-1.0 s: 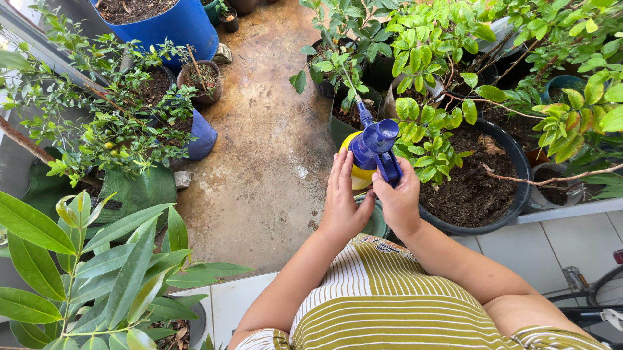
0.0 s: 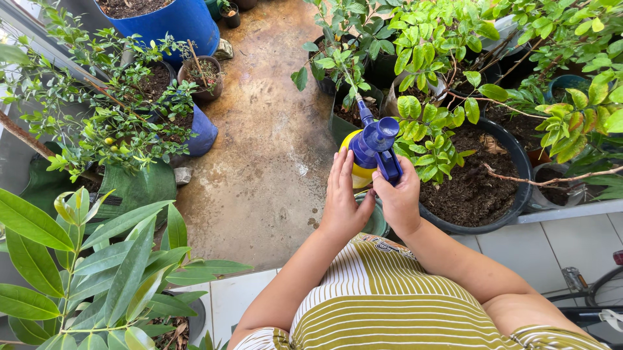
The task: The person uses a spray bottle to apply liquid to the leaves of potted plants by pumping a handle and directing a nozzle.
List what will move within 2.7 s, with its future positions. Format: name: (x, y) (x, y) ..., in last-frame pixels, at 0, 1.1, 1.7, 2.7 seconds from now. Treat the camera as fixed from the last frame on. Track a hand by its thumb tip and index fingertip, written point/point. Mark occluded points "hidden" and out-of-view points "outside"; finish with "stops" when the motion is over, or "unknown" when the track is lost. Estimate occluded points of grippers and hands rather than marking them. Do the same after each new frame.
blue and yellow pump spray bottle: (370, 152) (376, 146) (375, 145) (351, 147)
right hand: (376, 174)/(382, 162) (381, 167)/(388, 156) (379, 165)/(387, 154) (361, 162)/(365, 155)

